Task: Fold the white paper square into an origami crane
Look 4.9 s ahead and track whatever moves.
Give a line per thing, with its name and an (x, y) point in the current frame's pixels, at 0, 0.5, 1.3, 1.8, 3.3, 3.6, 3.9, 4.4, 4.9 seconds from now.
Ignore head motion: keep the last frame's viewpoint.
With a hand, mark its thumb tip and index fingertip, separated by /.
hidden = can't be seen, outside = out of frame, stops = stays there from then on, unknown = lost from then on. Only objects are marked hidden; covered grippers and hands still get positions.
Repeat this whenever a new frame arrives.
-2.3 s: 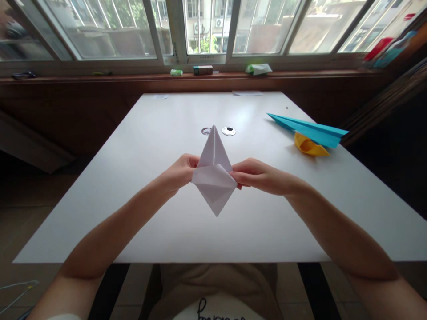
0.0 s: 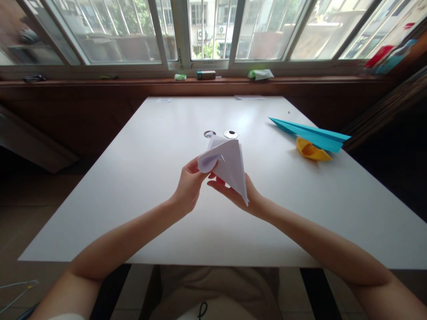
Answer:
white folded origami paper: (226, 163) (225, 165) (231, 177) (228, 175) (240, 184) (239, 184) (235, 184) (234, 188) (240, 185)
left hand: (217, 164)/(217, 156) (220, 166)/(222, 163) (224, 169)/(225, 161) (223, 168)/(223, 162) (231, 175)/(237, 170) (231, 174)/(236, 171) (230, 174)/(233, 174) (230, 178)/(233, 176) (231, 177)/(236, 174)
right hand: (213, 184)/(214, 183) (251, 143)/(249, 142) (246, 160)/(256, 167) (235, 171)/(226, 162) (238, 170)/(235, 171) (236, 172)/(234, 174) (239, 170)/(234, 173) (242, 171)/(232, 172) (237, 171)/(234, 174)

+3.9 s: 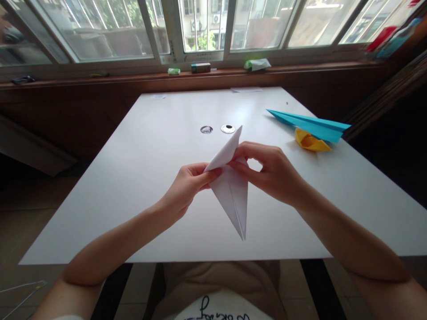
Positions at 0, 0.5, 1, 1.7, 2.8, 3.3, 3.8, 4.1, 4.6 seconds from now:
white folded origami paper: (230, 180) (228, 183) (234, 180) (235, 180) (231, 180) (233, 180) (235, 173) (231, 175) (233, 166)
left hand: (223, 169)/(227, 169) (224, 173)/(227, 170) (224, 172)/(230, 168) (224, 170)/(231, 167) (222, 168)/(227, 166) (225, 170)/(230, 168) (220, 164)/(215, 164) (221, 166)/(220, 161) (235, 182)/(239, 193)
right hand: (233, 164)/(227, 167) (236, 165)/(225, 167) (231, 165)/(227, 169) (232, 166)/(229, 167) (226, 166)/(241, 149) (225, 168)/(230, 143) (229, 160)/(240, 140) (234, 159)/(247, 147) (235, 156)/(249, 140)

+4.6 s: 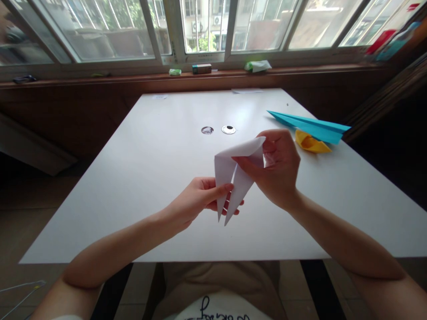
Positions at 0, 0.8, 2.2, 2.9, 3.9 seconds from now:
white folded origami paper: (235, 167) (239, 161) (240, 177) (235, 185) (228, 190)
left hand: (236, 183)/(240, 193) (243, 199)/(246, 208) (223, 173)/(221, 174) (226, 172)/(228, 164) (215, 157)/(222, 149)
right hand: (237, 157)/(250, 142) (242, 149)/(258, 137) (231, 164)/(243, 144) (226, 174)/(233, 158) (226, 180)/(226, 165)

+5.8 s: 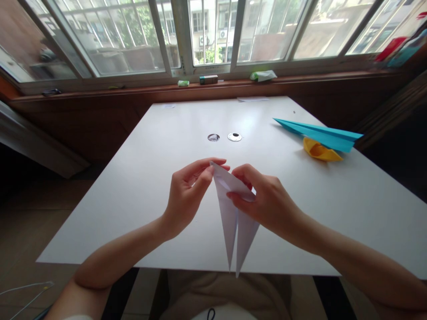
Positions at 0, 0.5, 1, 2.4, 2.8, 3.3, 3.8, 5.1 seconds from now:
white folded origami paper: (236, 204) (232, 203) (238, 213) (239, 204) (241, 216) stops
left hand: (214, 167)/(226, 164) (208, 170)/(227, 173) (219, 163)/(229, 164) (221, 168)/(228, 164) (219, 165)/(223, 165) (219, 165)/(220, 165) (217, 165)/(218, 166) (228, 182)/(227, 173)
right hand: (234, 191)/(231, 182) (236, 190)/(229, 184) (232, 197)/(228, 185) (241, 188)/(239, 183) (234, 198)/(232, 188) (234, 197)/(232, 188) (234, 201)/(232, 191) (231, 200)/(230, 186)

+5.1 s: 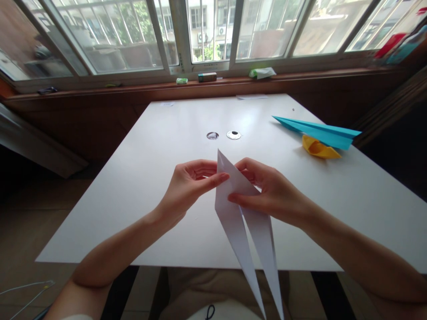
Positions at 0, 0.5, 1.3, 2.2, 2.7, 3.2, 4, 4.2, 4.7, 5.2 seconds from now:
white folded origami paper: (242, 212) (243, 197) (232, 178) (233, 178) (229, 186) (231, 189) (237, 207) stops
left hand: (229, 178)/(227, 169) (232, 181)/(230, 181) (217, 170)/(216, 168) (218, 173)/(213, 178) (225, 177)/(222, 179) (225, 179)/(225, 177) (237, 197)/(237, 197) stops
right hand: (231, 196)/(230, 182) (231, 182)/(238, 167) (242, 168)/(243, 167) (243, 166)/(244, 166) (236, 174)/(235, 170) (236, 173)/(235, 173) (233, 177)/(235, 178) (235, 177)/(238, 179) stops

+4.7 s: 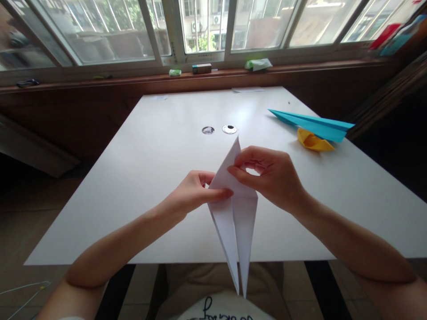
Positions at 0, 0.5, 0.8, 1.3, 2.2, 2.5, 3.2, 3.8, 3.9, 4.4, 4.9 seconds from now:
left hand: (234, 193)/(234, 193) (234, 192)/(232, 192) (234, 193)/(232, 193) (237, 193)/(235, 192) (237, 192)/(236, 192) (237, 193)/(236, 192) (233, 184)/(231, 186) (236, 194)/(235, 194) (237, 195)/(236, 195) (235, 192)/(233, 195) (235, 182)/(236, 190)
right hand: (231, 170)/(234, 172) (231, 169)/(235, 172) (232, 169)/(236, 173) (233, 169)/(238, 172) (233, 170)/(239, 172) (233, 170)/(240, 172) (230, 170)/(244, 149) (233, 167)/(240, 169) (233, 167)/(241, 169) (234, 167)/(255, 162) (230, 173)/(249, 163)

